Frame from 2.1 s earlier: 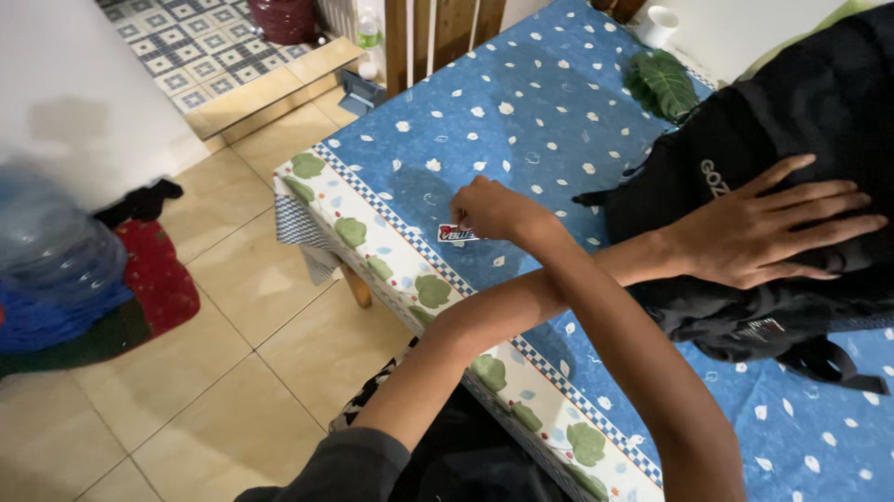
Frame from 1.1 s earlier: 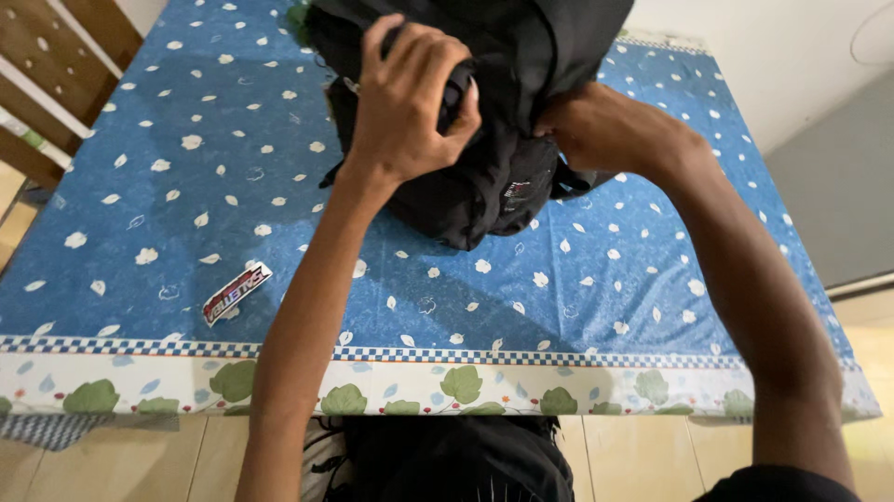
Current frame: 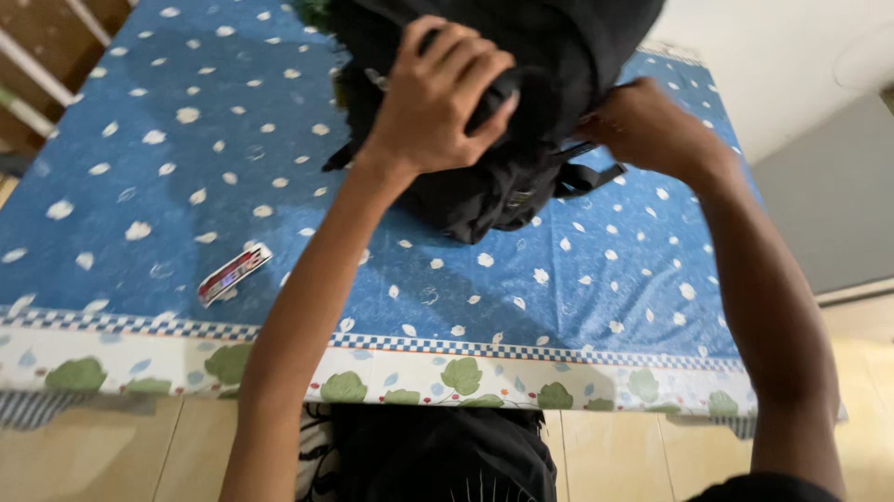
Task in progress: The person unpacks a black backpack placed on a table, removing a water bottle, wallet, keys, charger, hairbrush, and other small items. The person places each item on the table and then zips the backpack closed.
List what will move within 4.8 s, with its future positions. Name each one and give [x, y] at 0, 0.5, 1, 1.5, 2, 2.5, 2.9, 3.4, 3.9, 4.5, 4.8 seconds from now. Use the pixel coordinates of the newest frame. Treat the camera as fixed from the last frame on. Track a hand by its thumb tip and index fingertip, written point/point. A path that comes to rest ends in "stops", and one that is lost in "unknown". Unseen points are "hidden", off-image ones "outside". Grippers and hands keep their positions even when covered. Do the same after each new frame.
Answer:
black backpack: [482, 91] [442, 56] [432, 67] [477, 91] [495, 93] [497, 95] [491, 97] [493, 98] [496, 97] [481, 71] [450, 65]
white strip sticker: hidden [252, 232] [191, 273] [225, 306] stops
yellow lettered sticker: hidden hidden hidden hidden hidden hidden hidden hidden hidden [495, 142] [237, 252]
left hand: [505, 103]/[501, 65] [487, 105]/[477, 59] [492, 102]/[481, 51] [543, 123]/[511, 70] [526, 80]/[505, 73] [534, 93]/[520, 76] [538, 101]/[527, 77] [540, 102]/[529, 77] [544, 97]/[529, 77] [525, 109]/[501, 75] [517, 108]/[499, 71]
right hand: [589, 130]/[570, 127] [260, 236]/[239, 229] [163, 270]/[151, 269] [529, 156]/[516, 134] [576, 139]/[555, 141] [562, 166]/[563, 172] [558, 170]/[562, 177] [575, 177]/[584, 183] [573, 162]/[578, 149] [543, 155]/[506, 154] [262, 252]/[223, 245]

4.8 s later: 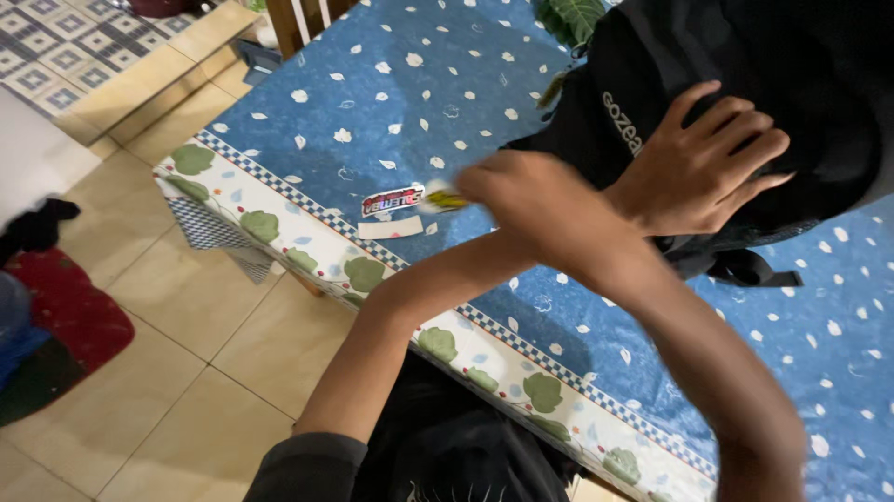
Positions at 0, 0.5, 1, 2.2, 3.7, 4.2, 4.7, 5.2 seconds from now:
black backpack: [726, 119] [723, 121] [737, 149] [814, 186] [807, 171] [798, 180] [727, 169] [743, 161]
yellow lettered sticker: [444, 198] [404, 212] stops
green water bottle: hidden hidden hidden [726, 185] [723, 139] [833, 109] outside outside
left hand: [776, 180]/[780, 141] [783, 180]/[789, 146] [650, 16]/outside [839, 304]/[842, 291] [697, 68]/[700, 72] [683, 77]/[694, 62] [683, 55]/[651, 79] [713, 49]/[703, 39]
right hand: [495, 205]/[470, 186] [418, 178]/[405, 167] [710, 251]/[736, 265] [823, 248]/[860, 235] [638, 155]/[832, 103] [693, 121]/outside unknown

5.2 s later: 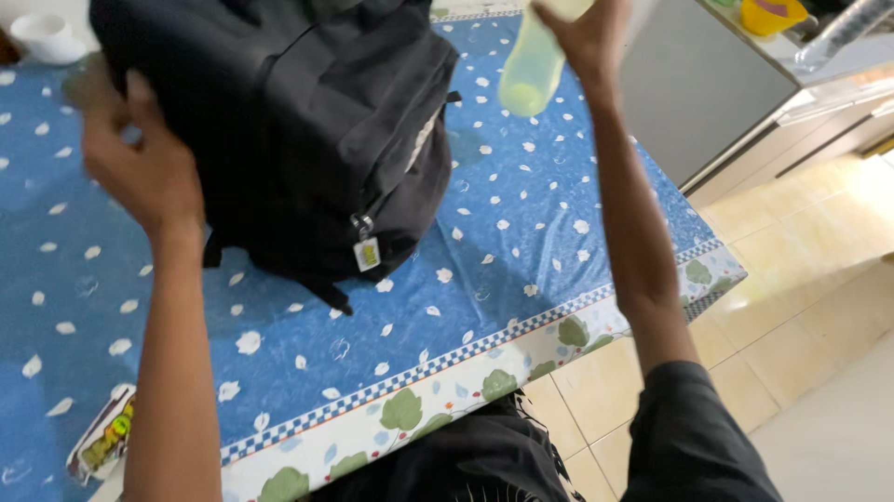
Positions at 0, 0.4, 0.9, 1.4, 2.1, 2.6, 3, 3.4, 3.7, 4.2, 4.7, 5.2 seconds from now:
black backpack: [300, 132] [314, 113] [327, 135] [326, 140] [304, 128] [286, 127] [282, 128] [303, 125] [315, 128] [308, 137] [310, 124] [312, 126]
left hand: [134, 85]/[127, 79] [219, 99]/[207, 75] [236, 117]/[217, 93] [375, 181]/[355, 135] [236, 130]/[235, 112] [239, 160]/[252, 144] [206, 167]/[228, 151] [293, 186]/[253, 186] [289, 200]/[258, 206] [330, 167]/[320, 137] [328, 223]/[358, 204] [321, 251]/[361, 204]
right hand: [537, 13]/outside [512, 42]/outside [529, 48]/[585, 11] [427, 147]/[436, 96] [429, 207]/[459, 199] [259, 235]/[214, 224] [276, 161]/[272, 152] [308, 115]/[316, 98] [390, 69]/[395, 57] [495, 71]/[491, 64] [493, 96]/[498, 94] [401, 162]/[389, 132]

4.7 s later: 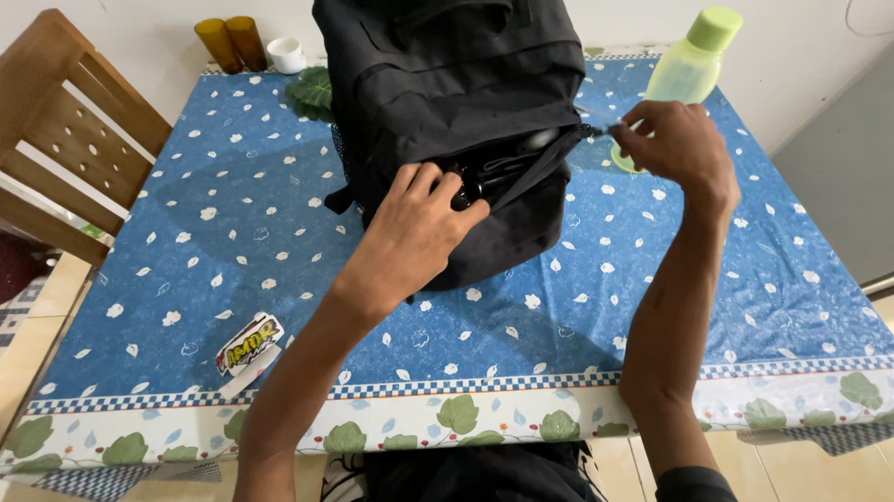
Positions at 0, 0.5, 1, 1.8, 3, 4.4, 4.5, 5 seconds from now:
black backpack: [454, 132] [455, 134] [449, 136] [488, 132] [462, 142] [459, 123] [467, 122] [477, 127]
small black wallet: hidden hidden [508, 126] [826, 300] [848, 312] stops
key fob with ring: hidden hidden hidden hidden hidden [731, 176] [780, 214] [805, 350]
left hand: [448, 216]/[476, 205] [437, 237]/[478, 205] [427, 244]/[477, 203] [467, 228]/[479, 198] [442, 247]/[484, 213] [458, 250]/[484, 213] stops
right hand: [624, 131]/[629, 129] [521, 175]/[517, 148] [563, 110]/[551, 99] [830, 312]/[835, 315] [520, 180]/[515, 161] [739, 191]/[737, 157] [790, 226]/[777, 202] [820, 354]/[824, 325]

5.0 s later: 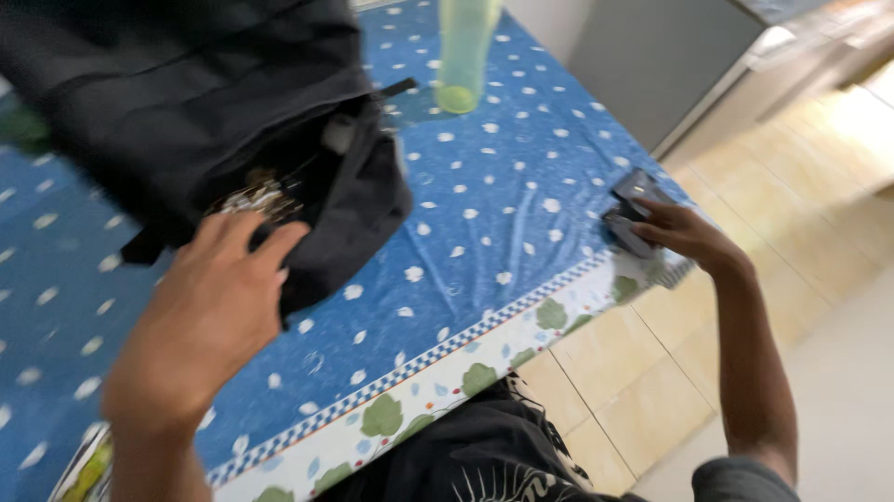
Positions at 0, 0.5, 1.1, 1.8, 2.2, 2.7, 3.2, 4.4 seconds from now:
black backpack: [230, 132] [219, 160] [209, 134] [209, 161] [227, 146] [252, 146] [229, 142] [224, 153]
gold metal ornament: [258, 199] [258, 199] [249, 210] [297, 147] [609, 63] [657, 170] [641, 196] [635, 207]
white earbud case: [338, 134] [338, 134] [338, 134] [338, 134] [338, 134] [338, 134] [338, 134] [317, 147]
left hand: [281, 278]/[294, 225] [259, 299]/[291, 223] [261, 313]/[273, 246] [237, 330]/[260, 246] [272, 301]/[266, 244] [276, 299]/[261, 242] [280, 285]/[273, 234] [282, 267]/[290, 225]
right hand: [640, 231]/[635, 205] [591, 206]/[589, 183] [275, 219]/[232, 195] [341, 150]/[299, 119] [637, 83]/[627, 44] [672, 179]/[676, 170] [648, 210]/[654, 187] [344, 170]/[315, 117]

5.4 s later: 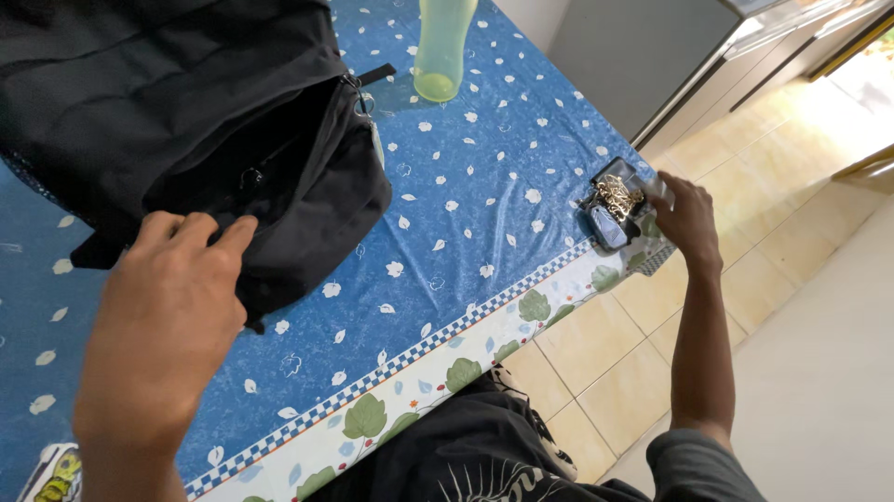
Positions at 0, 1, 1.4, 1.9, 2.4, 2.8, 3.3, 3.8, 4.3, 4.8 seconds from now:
black backpack: [203, 139] [176, 161] [180, 156] [179, 169] [197, 149] [188, 164] [191, 165] [170, 154] [174, 145] [176, 150]
white earbud case: [654, 188] [609, 218] [609, 218] [609, 218] [609, 218] [609, 218] [609, 218] [609, 218] [609, 218] hidden
key with chain: [251, 177] [251, 177] [274, 154] [319, 107] [587, 172] [566, 184] [552, 197] [513, 231] stops
small thin dark stick: hidden hidden hidden hidden [270, 165] [270, 165] hidden hidden hidden [505, 179]
left hand: [208, 276]/[237, 219] [238, 293]/[244, 246] [245, 303]/[250, 250] [241, 319]/[254, 247] [249, 318]/[265, 234] [242, 318]/[259, 240] [250, 311]/[265, 247] [241, 315]/[266, 246] [247, 315]/[272, 239] [230, 310]/[256, 236]
right hand: [652, 199]/[661, 172] [327, 221]/[280, 211] [273, 191]/[269, 188] [361, 112]/[337, 87] [596, 179]/[596, 171] [580, 186]/[576, 173] [424, 168]/[405, 159] [315, 164]/[322, 170] [301, 163]/[269, 158] [519, 175]/[504, 166]

